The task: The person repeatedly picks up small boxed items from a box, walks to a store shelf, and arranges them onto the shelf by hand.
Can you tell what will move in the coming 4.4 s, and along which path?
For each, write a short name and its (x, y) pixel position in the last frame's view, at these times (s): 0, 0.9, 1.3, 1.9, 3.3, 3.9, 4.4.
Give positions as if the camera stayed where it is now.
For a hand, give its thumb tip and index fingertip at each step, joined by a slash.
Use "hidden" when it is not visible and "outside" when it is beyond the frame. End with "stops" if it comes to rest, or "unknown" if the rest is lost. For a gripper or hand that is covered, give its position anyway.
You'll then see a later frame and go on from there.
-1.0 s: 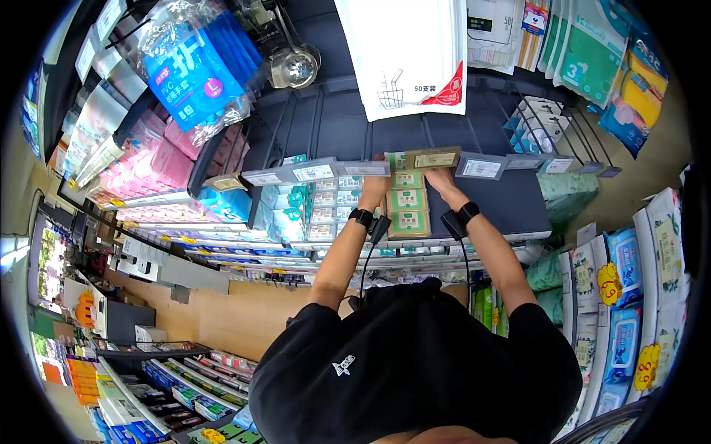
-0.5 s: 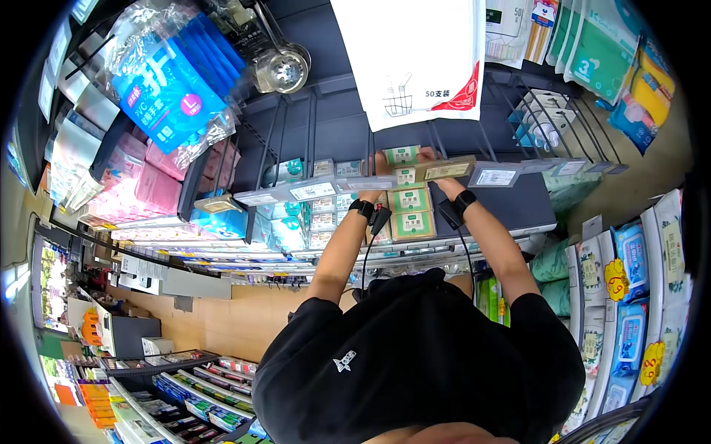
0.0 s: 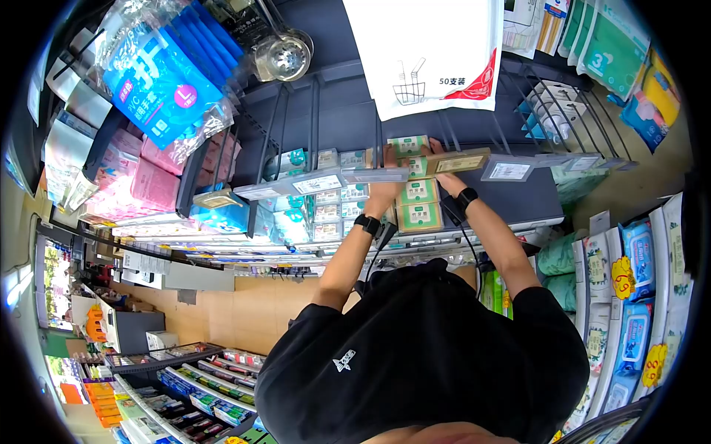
left hand: (401, 162)/(395, 147) (412, 176)/(400, 157) (390, 177)/(381, 159) (394, 181)/(379, 164) outside outside outside
right hand: (419, 149)/(424, 140) (432, 162)/(432, 153) (431, 165)/(430, 156) (433, 154)/(432, 147) outside unknown

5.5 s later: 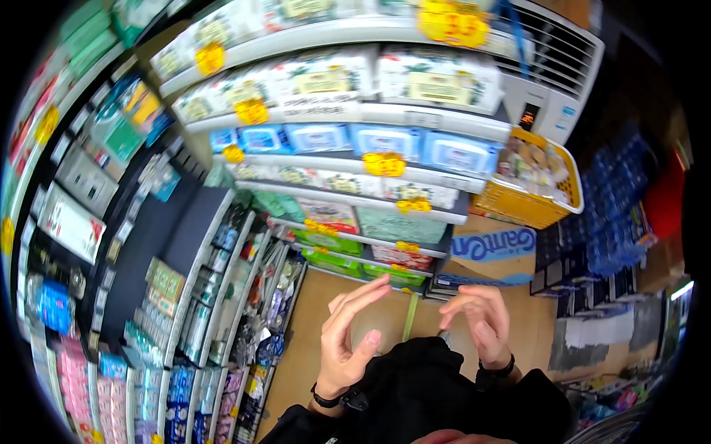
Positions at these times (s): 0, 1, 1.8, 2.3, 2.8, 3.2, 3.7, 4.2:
left hand: (384, 334)/(380, 289) (581, 223)/(578, 228) (547, 154)/(535, 142) (533, 161)/(519, 139) (532, 162)/(517, 139) (547, 85)/(542, 77) (535, 54)/(529, 44) (532, 52)/(528, 48)
right hand: (476, 326)/(462, 286) (623, 246)/(617, 244) (583, 183)/(576, 177) (580, 180)/(572, 175) (582, 175)/(574, 170) (593, 121)/(588, 114) (583, 94)/(580, 88) (582, 96)/(578, 90)

